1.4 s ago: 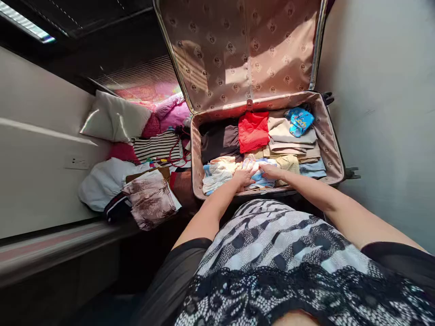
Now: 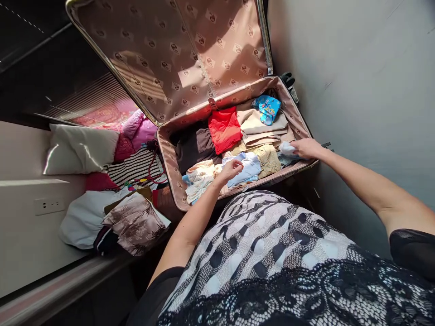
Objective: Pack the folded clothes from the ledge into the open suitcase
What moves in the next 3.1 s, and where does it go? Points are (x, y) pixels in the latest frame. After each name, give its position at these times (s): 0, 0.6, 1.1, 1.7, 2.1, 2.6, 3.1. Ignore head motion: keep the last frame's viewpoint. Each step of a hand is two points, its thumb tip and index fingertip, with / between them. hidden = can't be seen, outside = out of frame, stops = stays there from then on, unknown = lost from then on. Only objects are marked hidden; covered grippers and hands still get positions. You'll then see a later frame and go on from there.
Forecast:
left hand: (245, 166)/(242, 166) (235, 174)/(232, 174) (226, 184)/(223, 184) (185, 200)/(186, 203) (161, 225)/(148, 222) (162, 234)/(150, 220) (161, 234)/(153, 218)
right hand: (290, 154)/(288, 151) (282, 157)/(282, 147) (271, 149)/(269, 137) (258, 173)/(249, 168) (245, 171)/(238, 164) (216, 184)/(217, 176) (195, 190)/(195, 185)

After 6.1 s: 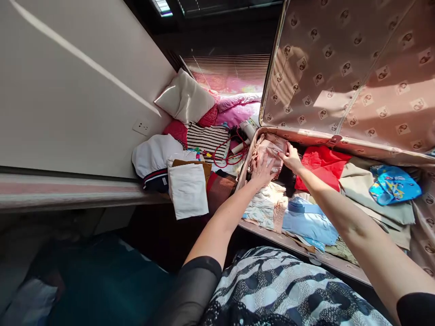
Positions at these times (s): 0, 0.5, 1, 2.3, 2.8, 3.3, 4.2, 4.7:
white folded garment: (188, 190) (188, 190) (190, 189) (193, 189) (191, 189) (180, 196) (310, 192) (338, 177)
left hand: (275, 174)/(274, 159) (271, 176)/(275, 167) (188, 195)/(177, 192) (192, 209)/(188, 215) (188, 206)/(183, 209) (153, 205)/(166, 186) (283, 177)/(281, 167) (313, 156)/(313, 145)
right hand: (278, 153)/(281, 142) (278, 153)/(280, 146) (262, 184)/(266, 175) unknown

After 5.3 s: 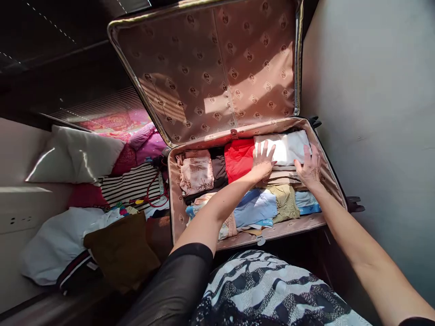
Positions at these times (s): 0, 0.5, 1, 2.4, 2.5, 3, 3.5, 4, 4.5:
mustard folded garment: (122, 251) (122, 251) (120, 253) (68, 278) (85, 269) (286, 211) (295, 194) stops
left hand: (272, 162)/(272, 148) (269, 184)/(270, 174) (142, 266)/(134, 262) (35, 316)/(48, 283) (49, 312)/(65, 275) (261, 209)/(267, 198) (279, 189)/(281, 178) (288, 216)/(299, 196) (190, 231)/(192, 226)
right hand: (293, 160)/(300, 147) (278, 149)/(282, 139) (216, 193)/(221, 175) (164, 250)/(175, 232) (175, 234)/(182, 224) (308, 190)/(301, 184) (313, 195)/(314, 176) (295, 204)/(301, 175) (288, 200)/(288, 187)

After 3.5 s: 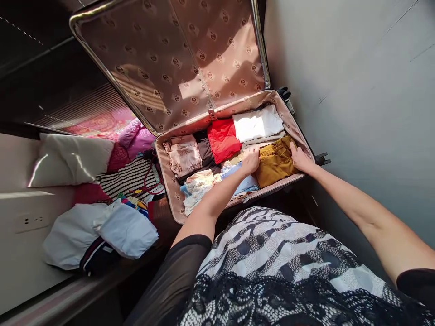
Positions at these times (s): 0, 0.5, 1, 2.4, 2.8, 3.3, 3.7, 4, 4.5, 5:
red and brown folded sweater: (160, 217) (160, 217) (160, 217) (165, 224) (151, 244) (141, 220) (231, 185) (237, 182) (237, 179) (234, 183)
left hand: (261, 159)/(262, 150) (272, 182)/(280, 163) (183, 201)/(184, 198) (174, 232)/(182, 227) (172, 245)/(176, 240) (147, 239)/(146, 227) (222, 192)/(220, 189) (224, 194)/(213, 175) (229, 194)/(227, 178) (122, 246)/(120, 247)
right hand: (292, 161)/(292, 144) (278, 171)/(282, 146) (269, 167)/(270, 158) (161, 218)/(160, 209) (144, 248)/(139, 238) (146, 216)/(152, 193) (249, 179)/(252, 172) (256, 179)/(250, 163) (258, 182)/(250, 172) (211, 194)/(209, 187)

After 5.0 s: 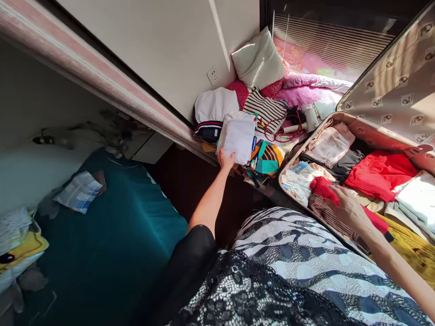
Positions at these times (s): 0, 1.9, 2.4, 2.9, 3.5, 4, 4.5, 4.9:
white folded garment with blue trim: (239, 140) (381, 170) (363, 172) (369, 168) (376, 170) stops
hair dryer with red cord: (307, 120) (307, 120) (307, 120) (307, 120) (307, 120) (307, 120) (307, 116) (312, 108)
right hand: (326, 197)/(323, 188) (414, 187)/(415, 186) (365, 179)/(372, 171) (372, 178)/(377, 178) (327, 181)/(332, 178) (317, 206)/(320, 201) (316, 208)/(320, 202) (314, 208)/(313, 203)

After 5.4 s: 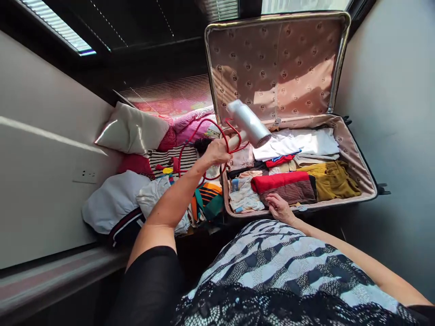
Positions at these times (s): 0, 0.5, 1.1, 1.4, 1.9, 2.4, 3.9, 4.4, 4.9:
hair dryer with red cord: (246, 127) (277, 142) (303, 155) stops
teal and orange patterned garment: (208, 201) (208, 201) (208, 201) (208, 201) (208, 201) (208, 201) (209, 203) (227, 194) (248, 183)
right hand: (270, 204)/(263, 200) (313, 198)/(306, 196) (314, 165)/(310, 161) (270, 178)/(268, 174) (250, 195)/(250, 191) (234, 200)/(236, 198) (213, 199)/(211, 192) unknown

